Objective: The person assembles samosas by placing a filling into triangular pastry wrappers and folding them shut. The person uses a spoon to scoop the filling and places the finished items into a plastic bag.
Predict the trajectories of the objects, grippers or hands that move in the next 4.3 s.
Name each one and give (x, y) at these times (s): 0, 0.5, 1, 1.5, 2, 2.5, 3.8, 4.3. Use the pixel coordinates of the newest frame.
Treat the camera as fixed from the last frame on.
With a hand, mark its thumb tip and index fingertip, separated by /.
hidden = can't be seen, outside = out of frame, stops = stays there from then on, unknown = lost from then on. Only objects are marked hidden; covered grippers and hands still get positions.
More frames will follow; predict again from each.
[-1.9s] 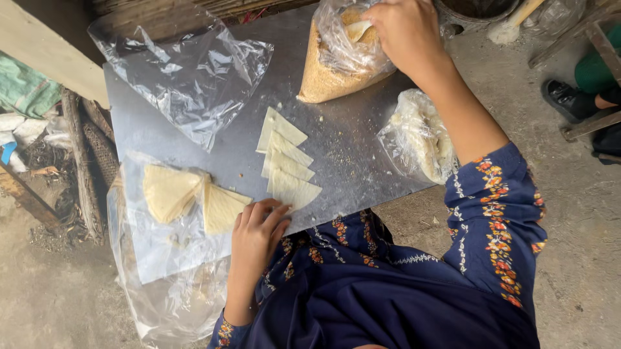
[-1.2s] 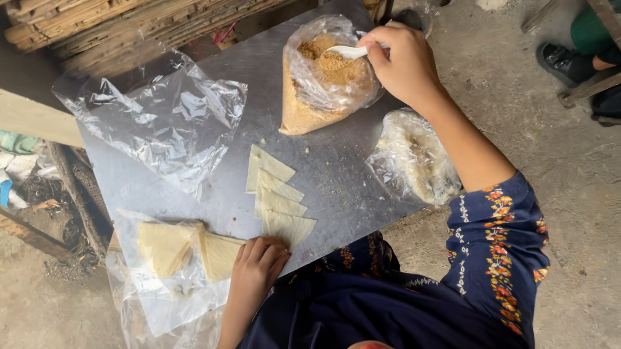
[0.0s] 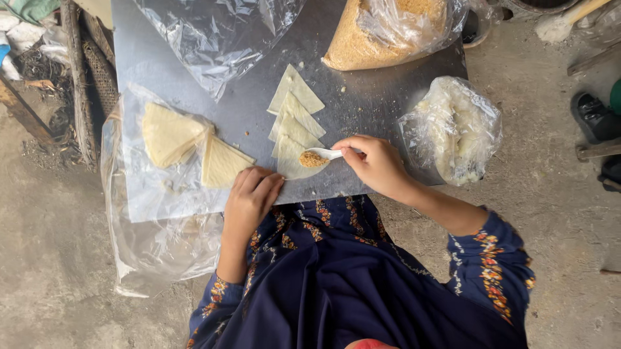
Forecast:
white plastic spoon: (323, 155) (315, 154) (315, 153) (307, 160) (313, 152) (345, 140) (347, 145) (347, 145)
triangular pastry wrapper: (298, 163) (298, 163) (298, 163) (298, 163) (298, 163) (303, 166) (299, 165) (292, 175)
left hand: (281, 184)/(278, 177) (280, 178)/(276, 173) (283, 178)/(278, 171) (283, 178)/(276, 174) (283, 175)/(277, 170) (287, 181)/(290, 166) (294, 180)/(291, 172) (288, 183)/(286, 177)
right hand: (343, 149)/(335, 145) (336, 153)/(331, 147) (338, 153)/(331, 147) (330, 158)/(326, 151) (335, 155)/(332, 148) (359, 143)/(365, 132) (303, 182)/(301, 161) (301, 185)/(301, 178)

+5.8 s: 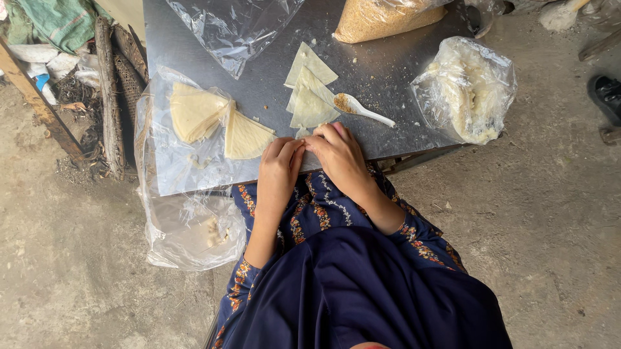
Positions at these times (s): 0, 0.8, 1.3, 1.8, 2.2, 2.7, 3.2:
right hand: (309, 147)/(306, 139) (310, 146)/(306, 133) (308, 142)/(306, 131) (311, 141)/(303, 125) (306, 138)/(302, 126) (308, 144)/(305, 133) (308, 142)/(305, 125)

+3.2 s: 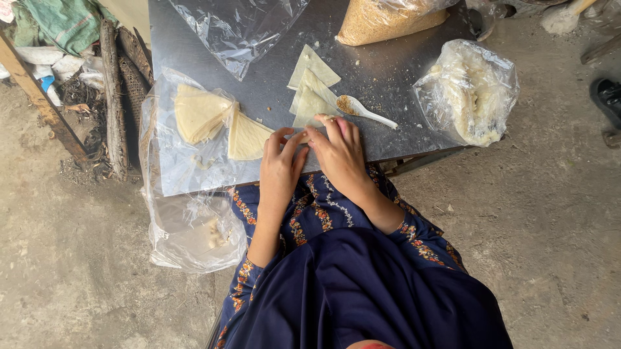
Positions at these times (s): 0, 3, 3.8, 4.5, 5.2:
white plastic spoon: (363, 111) hidden (329, 112) (373, 83) (373, 83)
left hand: (306, 150)/(301, 130) (302, 119)/(297, 119) (303, 122)/(302, 113) (313, 130)/(316, 116) (311, 128)/(312, 116)

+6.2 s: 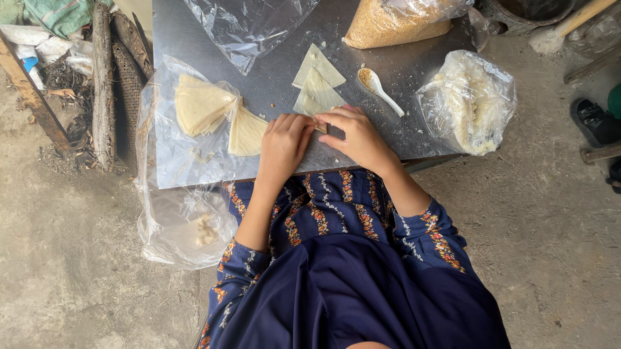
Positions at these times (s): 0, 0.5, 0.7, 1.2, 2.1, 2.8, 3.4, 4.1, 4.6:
triangular pastry wrapper: (318, 125) (313, 135) (313, 135) (312, 131) (311, 130) (309, 126) (307, 123) (311, 127) (108, 245)
left hand: (312, 126)/(309, 124) (308, 141)/(304, 136) (311, 142)/(310, 134) (313, 144)/(311, 131) (306, 144)/(309, 132) (308, 139)/(306, 121) (307, 138)/(306, 119) (304, 135)/(298, 122) (116, 239)/(114, 248)
right hand: (321, 138)/(318, 117) (316, 139)/(317, 137) (315, 135)/(316, 130) (319, 137)/(319, 131) (319, 141)/(317, 129) (314, 131)/(312, 118) (314, 126)/(312, 115) (366, 121)/(366, 105) (378, 120)/(386, 102)

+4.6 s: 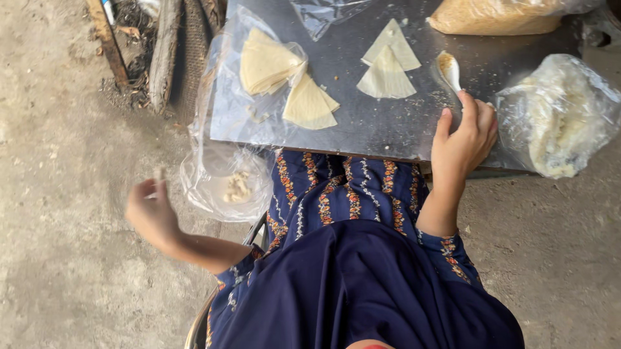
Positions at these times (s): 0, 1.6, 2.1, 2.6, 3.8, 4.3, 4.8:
white plastic spoon: (453, 80) hidden hidden hidden (414, 70) (449, 62) (452, 69)
left hand: (166, 175)/(163, 182) (368, 95)/(363, 73) (368, 93)/(367, 70) (358, 99)/(371, 84) (363, 87)/(368, 80) (370, 97)/(382, 83) (372, 100)/(379, 89)

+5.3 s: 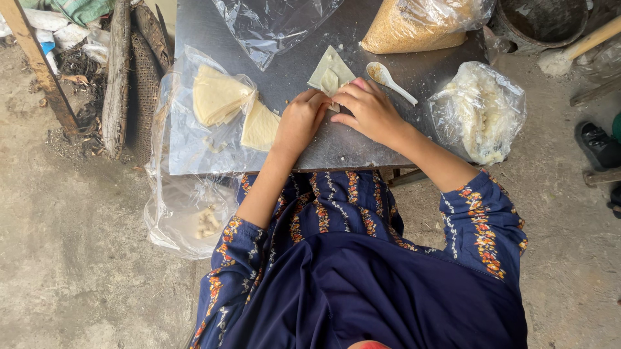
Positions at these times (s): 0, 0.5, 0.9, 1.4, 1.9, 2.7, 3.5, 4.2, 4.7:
left hand: (325, 107)/(327, 101) (327, 105)/(326, 99) (328, 112)/(325, 106) (325, 110)/(326, 96) (325, 106)/(325, 101) (323, 103)/(327, 90) (325, 104)/(329, 86) (323, 106)/(326, 87) (328, 104)/(326, 80)
right hand: (334, 121)/(334, 100) (334, 109)/(335, 105) (332, 107)/(332, 102) (331, 106)/(331, 103) (330, 108)/(333, 100) (331, 104)/(334, 97) (332, 99)/(334, 92) (334, 100)/(332, 92) (333, 99)/(334, 71)

